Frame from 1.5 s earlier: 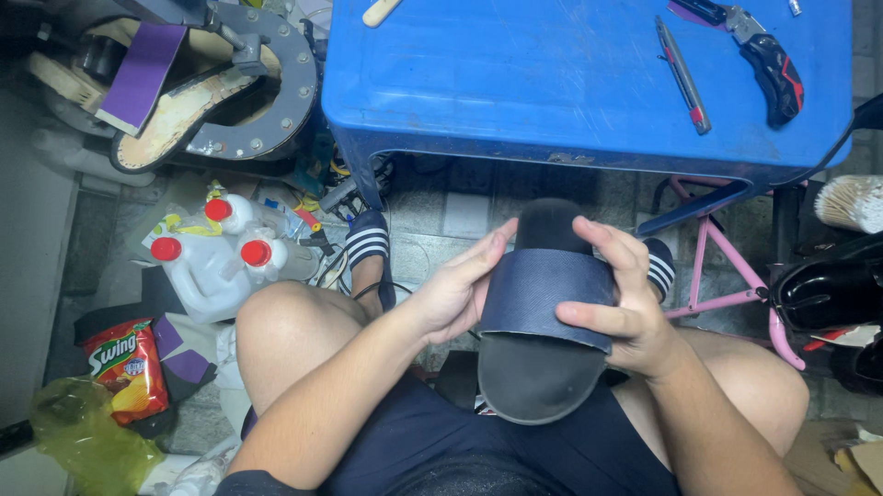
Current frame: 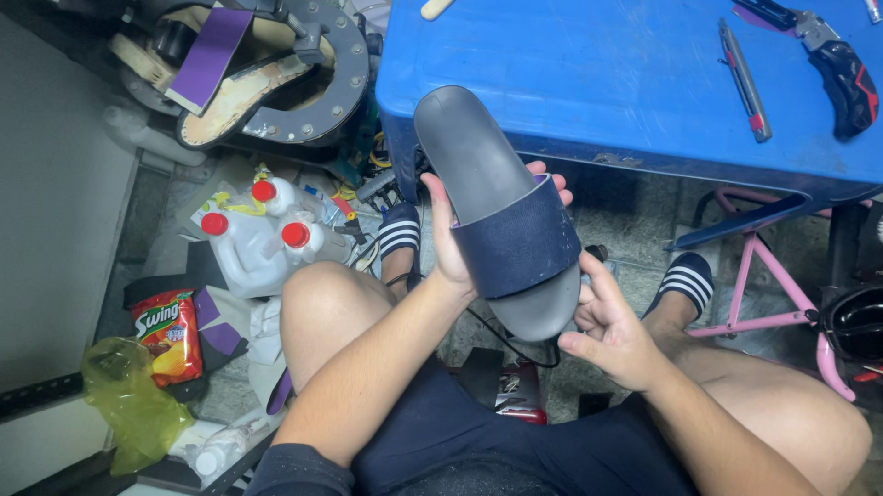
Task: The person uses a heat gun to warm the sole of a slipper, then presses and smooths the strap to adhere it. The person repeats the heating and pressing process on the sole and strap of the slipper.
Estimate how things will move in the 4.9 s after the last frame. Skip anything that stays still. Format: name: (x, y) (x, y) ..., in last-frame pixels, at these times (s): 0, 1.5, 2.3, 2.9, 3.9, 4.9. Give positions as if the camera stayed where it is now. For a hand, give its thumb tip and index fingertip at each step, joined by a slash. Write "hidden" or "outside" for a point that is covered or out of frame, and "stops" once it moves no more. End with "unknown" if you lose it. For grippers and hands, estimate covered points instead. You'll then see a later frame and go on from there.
black slipper with navy strap: (499, 214) (619, 219) (615, 236) (569, 260) (567, 271) (550, 257)
left hand: (417, 174)/(536, 167) (404, 159)/(491, 133) (578, 286)/(580, 238) (498, 220)/(555, 233) (499, 222)/(556, 234) (550, 229)/(517, 190)
right hand: (562, 339)/(569, 246) (730, 243)/(720, 206) (619, 282)/(631, 239) (585, 280)/(606, 227) (583, 282)/(591, 243) (636, 273)/(600, 267)

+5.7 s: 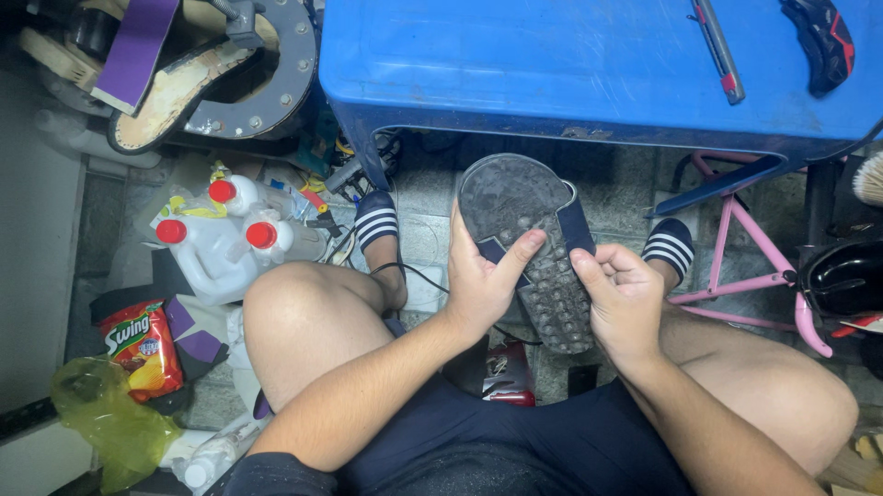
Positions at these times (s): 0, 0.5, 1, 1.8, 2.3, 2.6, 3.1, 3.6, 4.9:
black slipper with navy strap: (531, 251) (545, 237) (551, 237) (547, 226) (511, 201) (563, 169) (567, 158) (550, 168) (598, 224)
black textured rubber sole: hidden hidden hidden outside outside outside outside (776, 132) (612, 252)
left hand: (532, 233)/(502, 190) (520, 236)/(522, 207) (551, 254)/(531, 178) (569, 316)/(573, 237) (528, 261)/(539, 231) (553, 241)/(539, 156) (561, 231)/(526, 160) (542, 223)/(555, 195) (565, 268)/(566, 214)
right hand: (580, 255)/(576, 254) (609, 250)/(591, 242) (599, 244)/(590, 239) (587, 219)/(554, 222) outside outside outside (749, 210)/(798, 176) (608, 274)/(700, 163)

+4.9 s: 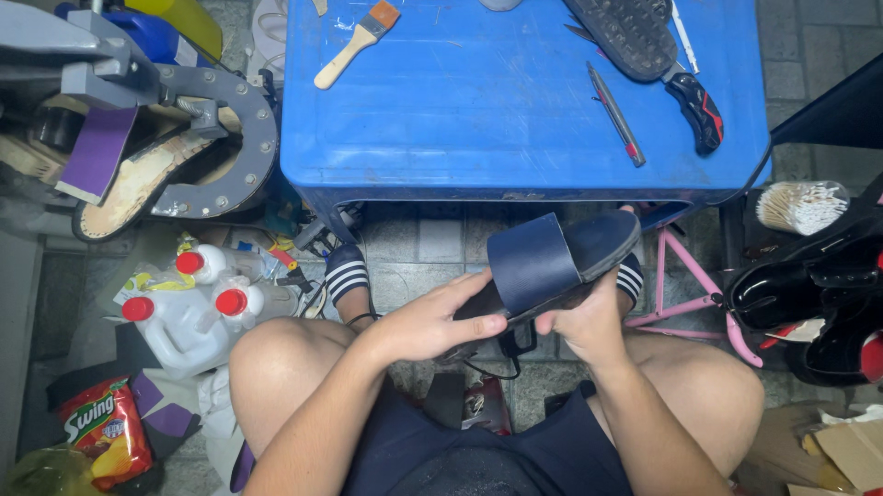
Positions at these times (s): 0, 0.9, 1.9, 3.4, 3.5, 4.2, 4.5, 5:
black slipper with navy strap: (531, 278) (414, 309) (392, 334) (380, 208) (389, 210) (449, 225) (525, 223) (524, 260)
black textured rubber sole: (545, 303) (417, 342) (396, 379) (477, 81) stops
black textured rubber sole: (628, 25) (628, 25) (628, 25) outside outside outside (596, 203) (556, 301)
left hand: (504, 323)/(506, 268) (368, 349)/(392, 315) (358, 406)/(344, 331) (403, 267)/(391, 226) (409, 265)/(390, 224) (464, 301)/(423, 237) (540, 304)/(474, 231) (514, 327)/(457, 242)
right hand: (542, 325)/(610, 219) (475, 299)/(478, 266) (498, 325)/(481, 290) outside (644, 3)/outside (715, 114)/(754, 92) (534, 305)/(566, 280) (560, 312)/(547, 252)

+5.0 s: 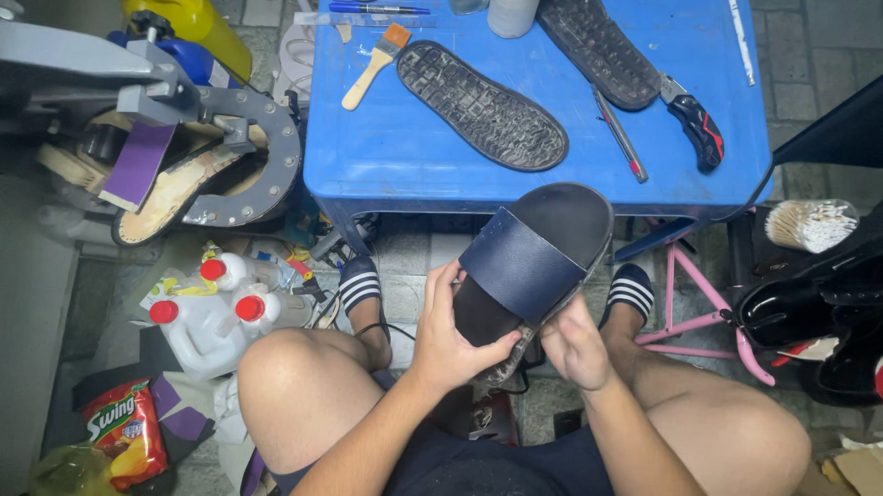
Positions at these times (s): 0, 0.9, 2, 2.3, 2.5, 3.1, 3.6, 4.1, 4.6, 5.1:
black slipper with navy strap: (524, 273) (520, 304) (483, 337) (486, 339) (487, 337) (491, 339) (478, 317) (473, 289) (494, 290) (514, 299)
black textured rubber sole: (555, 311) (517, 258) (470, 301) (473, 302) (475, 296) (478, 301) (487, 247) (477, 255) (467, 262) (459, 268)
left hand: (515, 337)/(461, 255) (479, 335)/(466, 277) (447, 341)/(471, 299) (453, 339)/(481, 294) (452, 341)/(481, 295) (455, 339)/(484, 295) (454, 302)/(461, 255) (450, 293)/(431, 236) (470, 290)/(440, 246) (441, 301)/(450, 258)
right hand: (559, 323)/(547, 266) (581, 287)/(609, 259) (518, 322)/(517, 299) (521, 318)/(516, 301) (517, 314)/(513, 303) (523, 316)/(511, 301) (549, 289)/(540, 262) (503, 307)/(497, 266) (503, 293)/(509, 265) (535, 306)/(525, 273)

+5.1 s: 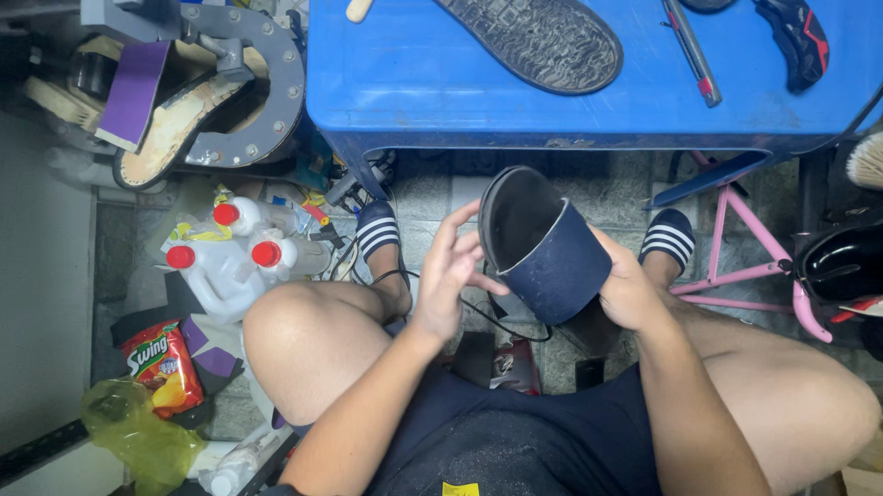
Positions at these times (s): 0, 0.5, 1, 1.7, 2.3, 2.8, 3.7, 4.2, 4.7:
black slipper with navy strap: (549, 256) (563, 254) (622, 255) (615, 259) (585, 259) (572, 252) (571, 246) (566, 247) (564, 249)
black textured rubber sole: (488, 225) hidden hidden hidden (567, 321) (570, 309) (575, 281) (572, 282) (569, 286)
left hand: (467, 259)/(478, 210) (488, 239)/(493, 226) (566, 284)/(568, 265) (574, 311)/(585, 298) (556, 290)/(572, 287) (579, 303)/(580, 271) (566, 294)/(552, 273) (565, 294)/(551, 274) (558, 297)/(542, 276)
right hand: (572, 263)/(562, 225) (629, 256)/(634, 240) (698, 187)/(691, 181) (653, 202)/(639, 204) (611, 215)/(597, 219) (612, 228)/(594, 228) (588, 264)/(594, 243) (591, 259)/(600, 246) (581, 277)/(592, 263)

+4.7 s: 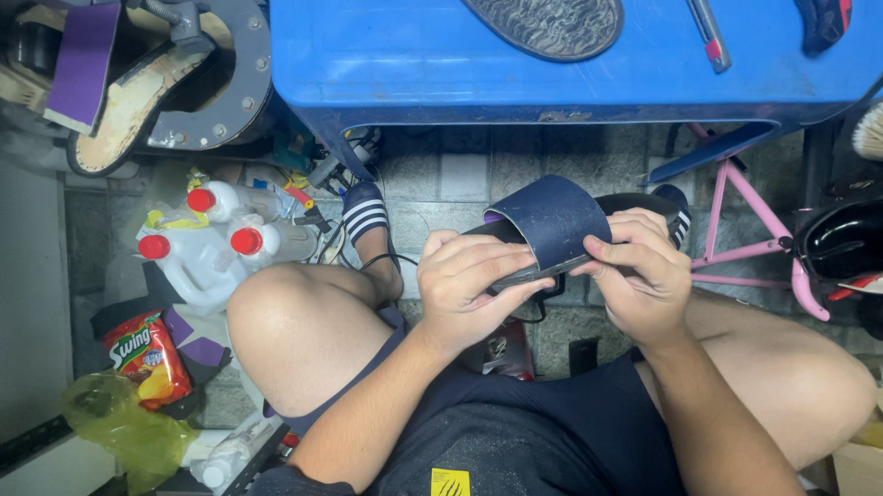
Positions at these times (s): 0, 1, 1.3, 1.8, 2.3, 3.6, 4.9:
black slipper with navy strap: (555, 230) (547, 229) (546, 232) (543, 235) (546, 234) (533, 242) (544, 234)
black textured rubber sole: (560, 270) hidden hidden hidden (561, 271) (559, 272) (471, 188)
left hand: (548, 283)/(530, 262) (551, 286)/(541, 266) (552, 285)/(543, 269) (547, 287)/(535, 271) (537, 290)/(518, 270) (543, 287)/(522, 265) (565, 335)/(592, 319)
right hand: (574, 260)/(585, 244) (562, 263)/(603, 226) (562, 262)/(602, 235) (552, 265)/(590, 247) (572, 269)/(594, 222) (554, 282)/(579, 221) (594, 263)/(567, 220)

